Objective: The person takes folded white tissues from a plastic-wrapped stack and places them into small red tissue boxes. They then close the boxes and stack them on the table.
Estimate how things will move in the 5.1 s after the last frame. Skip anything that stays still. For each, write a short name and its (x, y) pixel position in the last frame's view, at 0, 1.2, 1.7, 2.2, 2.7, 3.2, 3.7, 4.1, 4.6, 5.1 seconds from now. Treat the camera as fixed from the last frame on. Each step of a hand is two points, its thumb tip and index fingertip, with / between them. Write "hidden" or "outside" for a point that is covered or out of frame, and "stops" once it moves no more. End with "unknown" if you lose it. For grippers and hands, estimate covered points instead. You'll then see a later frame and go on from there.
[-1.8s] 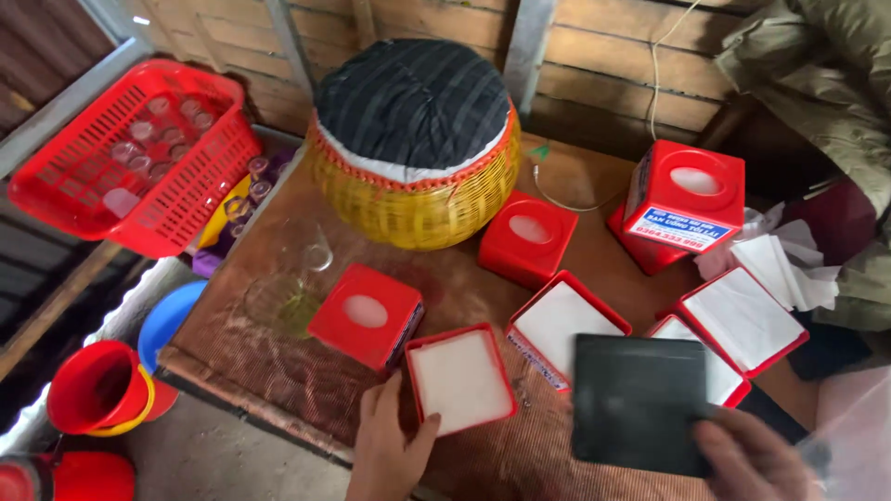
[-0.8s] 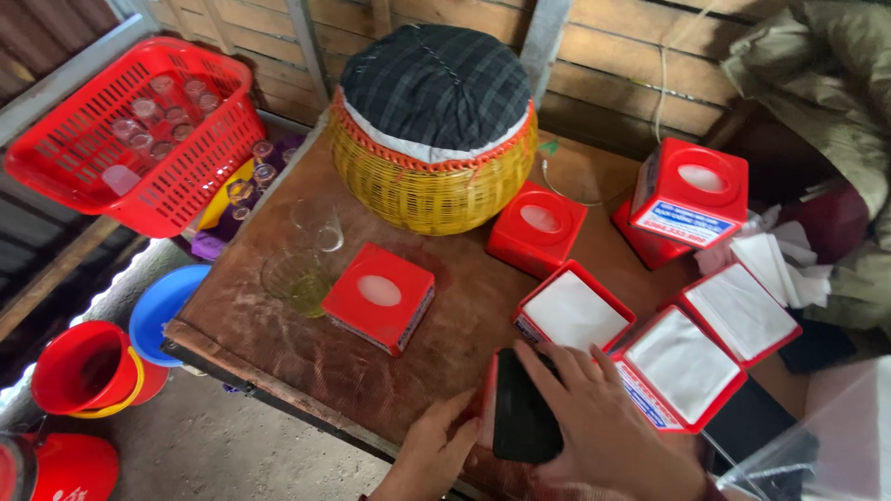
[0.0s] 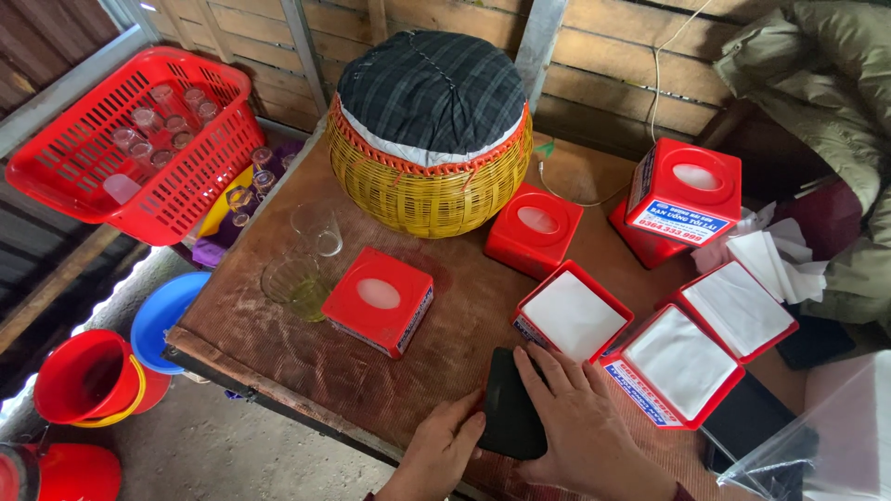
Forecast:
red tissue box: (515, 411) (641, 414) (619, 391) (630, 406) (604, 412) (598, 419) (465, 370) (478, 406) (465, 403) (465, 403)
red tissue box: (572, 316) (572, 316) (572, 316) (572, 316) (572, 316) (572, 316) (572, 316) (572, 316) (569, 358) (572, 374)
black square lid: (519, 405) (628, 462) (617, 430) (628, 443) (594, 453) (588, 446) hidden hidden hidden hidden
black square lid: (749, 423) (749, 423) (749, 423) (749, 423) (749, 423) (749, 423) (749, 423) (744, 422) (804, 482) (597, 413)
left hand: (479, 415)/(488, 387) (604, 480)/(580, 356) (603, 471)/(572, 350) (584, 486)/(548, 357) (541, 478)/(517, 352) (535, 432)/(522, 358) (452, 457)/(484, 363) (538, 400)/(541, 348) (565, 416)/(550, 394) (569, 410)/(564, 378)
right hand: (514, 472)/(519, 352) (717, 443)/(657, 352) (684, 448)/(651, 369) (732, 441)/(652, 363) (751, 481)/(641, 368) (740, 490)/(652, 382) (711, 434)/(718, 425) (718, 455)/(733, 452) outside (657, 424)/(681, 377)

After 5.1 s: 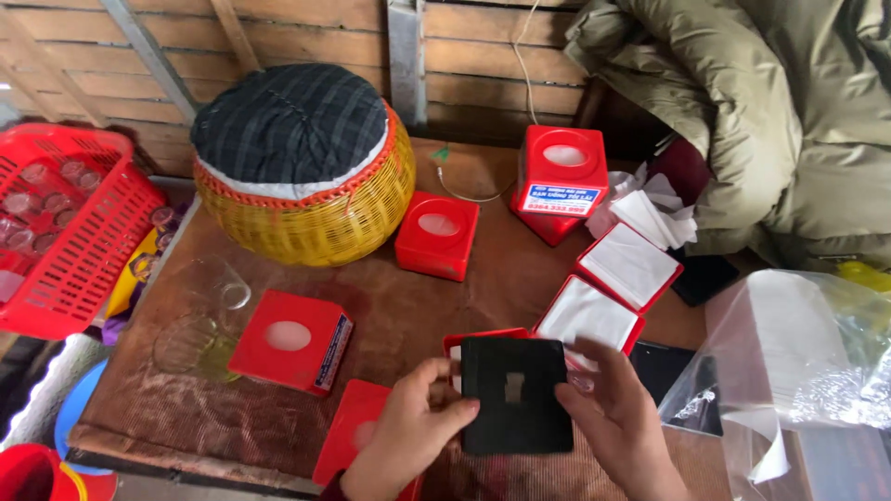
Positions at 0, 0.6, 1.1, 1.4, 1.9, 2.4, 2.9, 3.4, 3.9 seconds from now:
red tissue box: (365, 437) (374, 433) (367, 412) (357, 405) stops
red tissue box: (487, 365) (478, 384) (476, 383) (477, 390) (503, 417) (526, 415) (524, 418) (541, 415) (542, 393)
black square lid: (515, 395) (483, 383) (473, 383) (472, 389) (522, 437) (537, 438) (532, 460) (552, 449) (550, 422)
left hand: (476, 403)/(470, 373) (439, 484)/(410, 386) (407, 466)/(381, 381) (448, 457)/(431, 387) (514, 470)/(497, 374) (507, 472)/(504, 356) (513, 475)/(502, 367) (519, 484)/(495, 375) (528, 476)/(494, 359)
right hand: (559, 393)/(574, 344) (504, 453)/(447, 328) (485, 469)/(439, 335) (480, 467)/(441, 342) (510, 465)/(519, 386) (594, 419)/(573, 357) (607, 443)/(565, 360) (640, 430)/(577, 361) (597, 439)/(550, 384)

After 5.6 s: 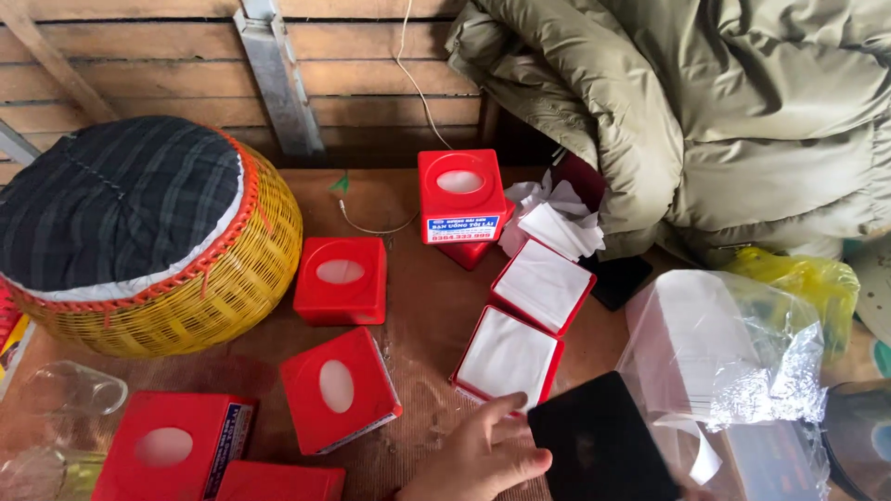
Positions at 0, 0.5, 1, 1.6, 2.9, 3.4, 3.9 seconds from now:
red tissue box: (507, 359) (507, 359) (504, 366) (506, 374) (539, 376) (516, 379) (541, 390)
black square lid: hidden (540, 408) (507, 364) (509, 369) (533, 396) (517, 407) (550, 412)
left hand: (541, 454)/(521, 399) (506, 414)/(519, 379) (455, 331)/(460, 311) (469, 363)/(479, 332) (515, 368)/(501, 313) (521, 389)/(479, 296) (547, 448)/(518, 345)

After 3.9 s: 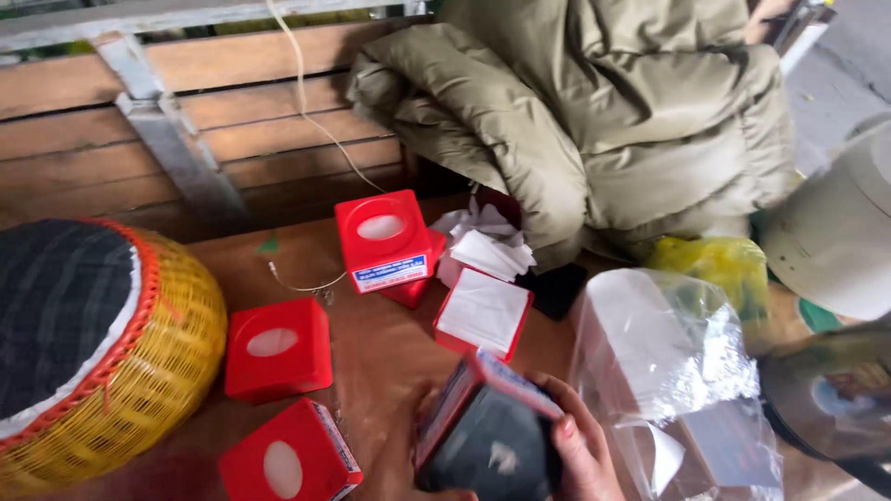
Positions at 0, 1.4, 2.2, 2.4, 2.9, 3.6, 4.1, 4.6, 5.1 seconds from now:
red tissue box: (484, 424) (385, 403) stops
red tissue box: (483, 313) (471, 329) (461, 331) (450, 321) (450, 321) (452, 342) (463, 349) (487, 372) (483, 395)
black square lid: (493, 448) (379, 401) stops
black square lid: (555, 289) (549, 308) (581, 335) (527, 371) (481, 379) (460, 337) (476, 342) (515, 392) (512, 418)
left hand: (483, 495)/(450, 385) (483, 399)/(475, 343) (494, 383)/(449, 321) (480, 372)/(458, 332) (473, 381)/(464, 358) (387, 357)/(387, 341) (410, 355)/(405, 337) (500, 394)/(469, 330) (462, 439)/(472, 354)
right hand: (562, 424)/(527, 380) (546, 368)/(544, 347) (613, 390)/(607, 369) (595, 409)/(576, 389) (484, 434)/(451, 323) (507, 378)/(423, 302) (515, 383)/(443, 299) (531, 384)/(512, 333) (532, 412)/(513, 344)

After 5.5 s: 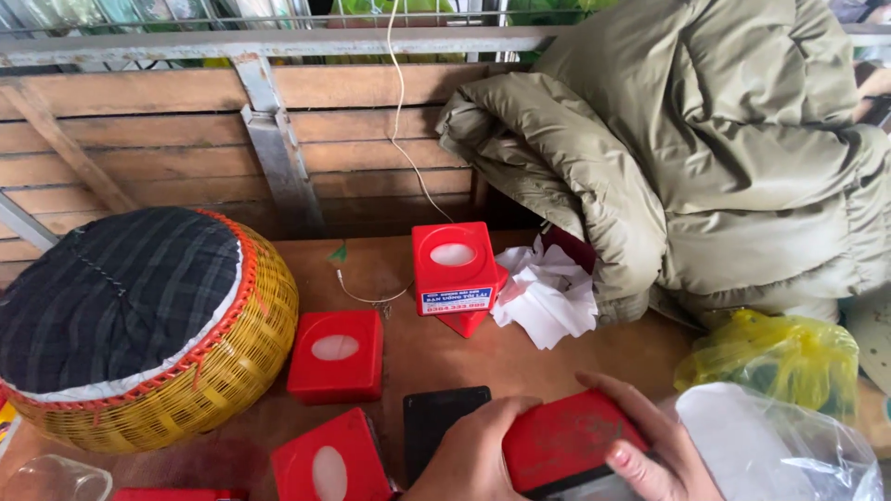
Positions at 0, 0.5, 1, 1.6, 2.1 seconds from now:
red tissue box: (578, 448) (583, 450) (612, 444) (518, 434) (519, 449)
black square lid: (594, 491) (599, 482) (621, 473) (526, 452) (546, 472)
left hand: (565, 495)/(558, 411) outside/(560, 392) (601, 500)/(578, 378) (507, 479)/(466, 386) (470, 426)/(469, 397)
right hand: (615, 452)/(582, 373) (637, 486)/(606, 387) (676, 459)/(643, 394) unknown

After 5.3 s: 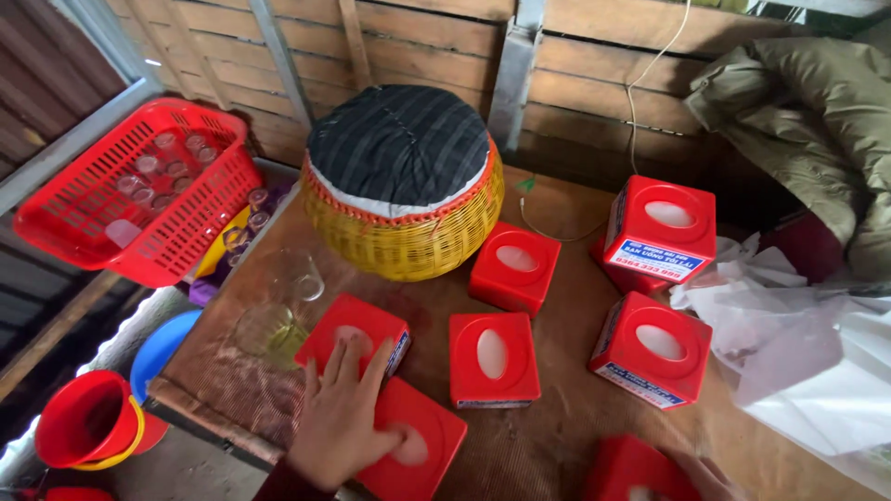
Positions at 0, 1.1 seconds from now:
red tissue box: (493, 360) (460, 353)
red tissue box: (650, 351) (629, 316)
red tissue box: (640, 475) (560, 389)
red tissue box: (352, 342) (355, 379)
left hand: (403, 439)/(389, 341) (420, 386)/(451, 366)
right hand: (649, 493)/(660, 445) (548, 376)/(548, 294)

